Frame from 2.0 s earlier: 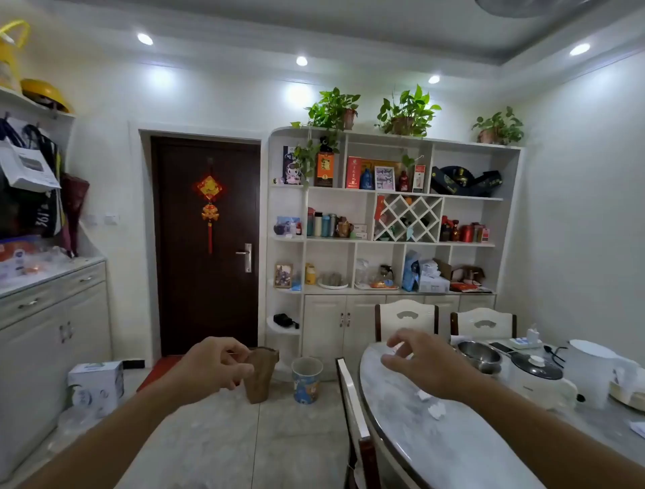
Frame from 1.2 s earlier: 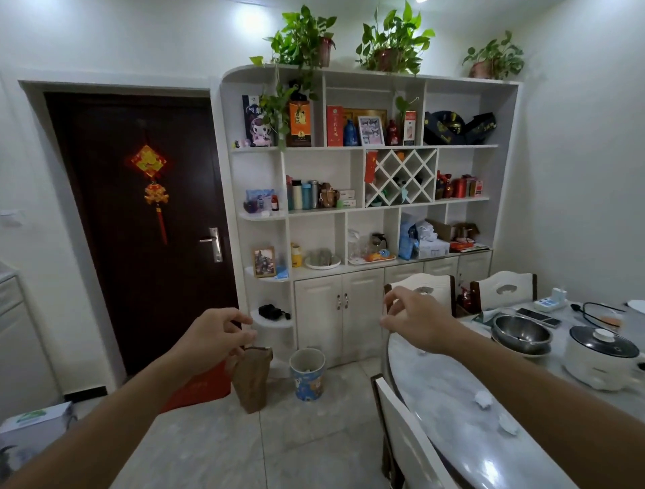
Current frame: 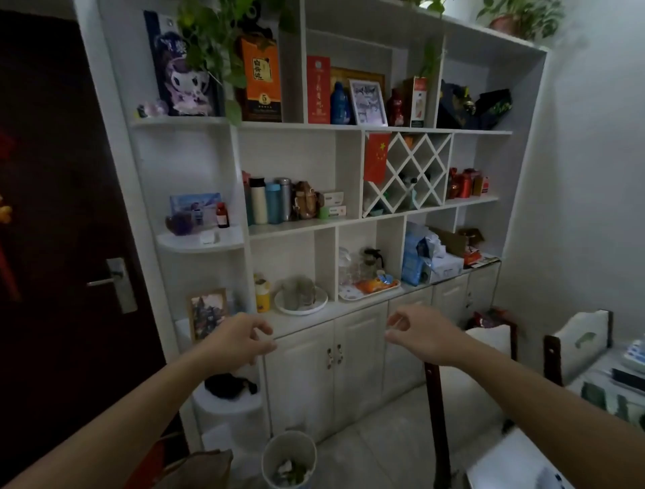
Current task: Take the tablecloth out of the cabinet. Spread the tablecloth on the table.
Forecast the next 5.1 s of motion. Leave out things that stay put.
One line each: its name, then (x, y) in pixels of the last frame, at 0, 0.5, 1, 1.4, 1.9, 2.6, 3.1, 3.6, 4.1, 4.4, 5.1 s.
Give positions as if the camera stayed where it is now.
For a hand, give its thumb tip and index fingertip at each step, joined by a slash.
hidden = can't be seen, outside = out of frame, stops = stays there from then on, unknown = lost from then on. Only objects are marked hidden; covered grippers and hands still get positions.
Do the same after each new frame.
white lace tablecloth with blue flowers: (346, 263) (346, 263) (346, 263) (346, 263) (346, 263) (339, 267) (347, 259) (369, 263) (402, 292) (461, 341) outside
left hand: (278, 342)/(274, 333) (312, 282)/(309, 281) (328, 253)/(327, 253) (346, 247)/(346, 246) (355, 252)/(353, 249) (353, 254)/(349, 251) (355, 253)/(350, 251) (353, 244)/(348, 245) (391, 250)/(393, 261) (442, 300)/(446, 299) outside
right hand: (381, 331)/(385, 325) (367, 273)/(371, 273) (360, 249)/(364, 253) (357, 241)/(358, 245) (349, 244)/(353, 246) (341, 247)/(346, 251) (354, 239)/(355, 243) (374, 247)/(376, 251) (406, 263)/(403, 270) (468, 306)/(465, 313) outside

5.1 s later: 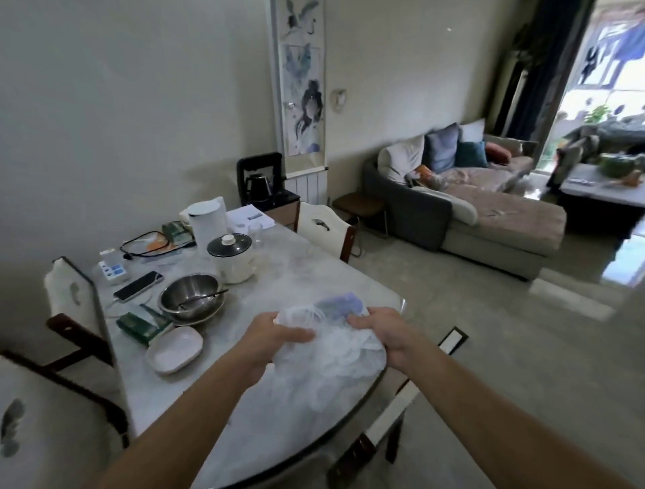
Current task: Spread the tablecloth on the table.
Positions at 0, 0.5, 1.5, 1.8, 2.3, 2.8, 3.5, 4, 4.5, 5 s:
white lace tablecloth with blue flowers: (328, 351) (411, 298) (468, 237) (450, 217) (426, 208) (406, 214) (359, 225) (325, 248) (318, 262) (323, 250)
left hand: (316, 342)/(310, 329) (400, 285)/(396, 277) (461, 228)/(450, 219) (443, 210)/(431, 206) (420, 203)/(411, 201) (405, 211)/(397, 208) (341, 226)/(338, 232) (325, 259)/(318, 259) (318, 274)/(305, 280) (330, 254)/(330, 244)
right hand: (346, 325)/(344, 325) (427, 283)/(422, 286) (469, 229)/(462, 233) (450, 211)/(447, 213) (422, 203)/(421, 203) (398, 204)/(387, 207) (355, 209)/(360, 216) (312, 234)/(313, 235) (314, 249)/(315, 251) (309, 252)/(313, 255)

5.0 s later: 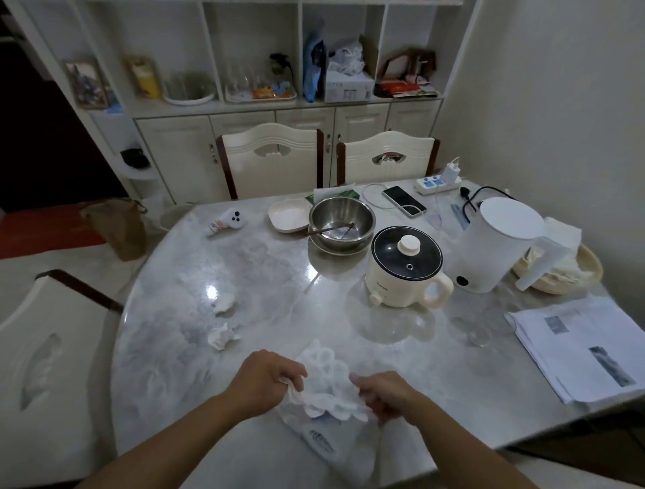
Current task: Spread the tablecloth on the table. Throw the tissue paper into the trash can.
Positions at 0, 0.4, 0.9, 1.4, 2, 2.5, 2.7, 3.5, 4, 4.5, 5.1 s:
white lace tablecloth with blue flowers: (328, 398) (322, 407) (304, 423) (298, 433) (297, 418) (330, 403) (325, 401) (323, 398) (329, 405) stops
crumpled white tissue: (222, 337) (222, 337) (222, 337) (222, 337) (222, 337) (222, 337) (222, 337) (222, 337) (222, 337) (219, 337) (119, 326)
crumpled white tissue: (223, 302) (223, 302) (223, 302) (223, 302) (223, 302) (223, 302) (223, 302) (223, 302) (223, 302) (223, 302) (209, 308)
left hand: (278, 385)/(300, 397) (238, 392)/(261, 399) (247, 471)/(251, 448) (289, 414)/(285, 418) (249, 407)/(255, 401) (220, 418)/(227, 419) (217, 403)/(222, 410) (278, 464)/(276, 377) (223, 340)/(201, 330) (208, 328)/(208, 333) (99, 325)/(107, 321)
right hand: (350, 378)/(359, 397) (372, 370)/(376, 384) (351, 376)/(353, 374) (288, 371)/(285, 371) (340, 420)/(348, 418) (395, 341)/(404, 337) (390, 338)/(400, 333) (336, 417)/(333, 358) (286, 352)/(288, 323) (233, 314)/(234, 295) (202, 305)/(203, 306)

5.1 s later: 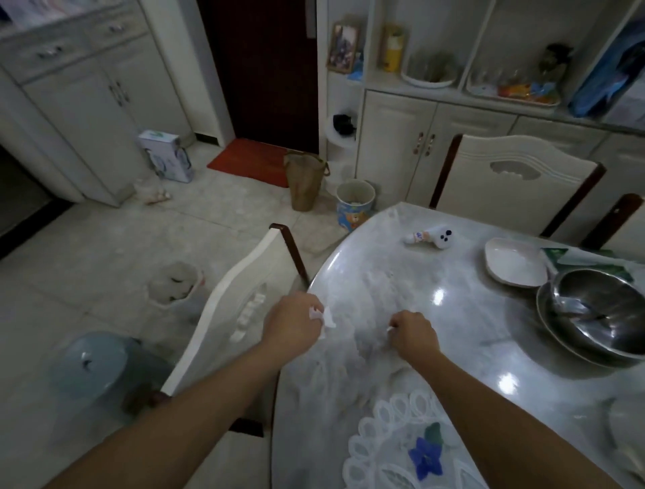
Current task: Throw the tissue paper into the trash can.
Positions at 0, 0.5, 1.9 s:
crumpled white tissue: (324, 317) (134, 255) (124, 248)
crumpled white tissue: (390, 330) (220, 245) (150, 232)
left hand: (317, 315)/(322, 313) (108, 253)/(115, 254) (110, 240)/(116, 240)
right hand: (392, 329)/(391, 330) (204, 253)/(211, 252) (149, 223)/(147, 227)

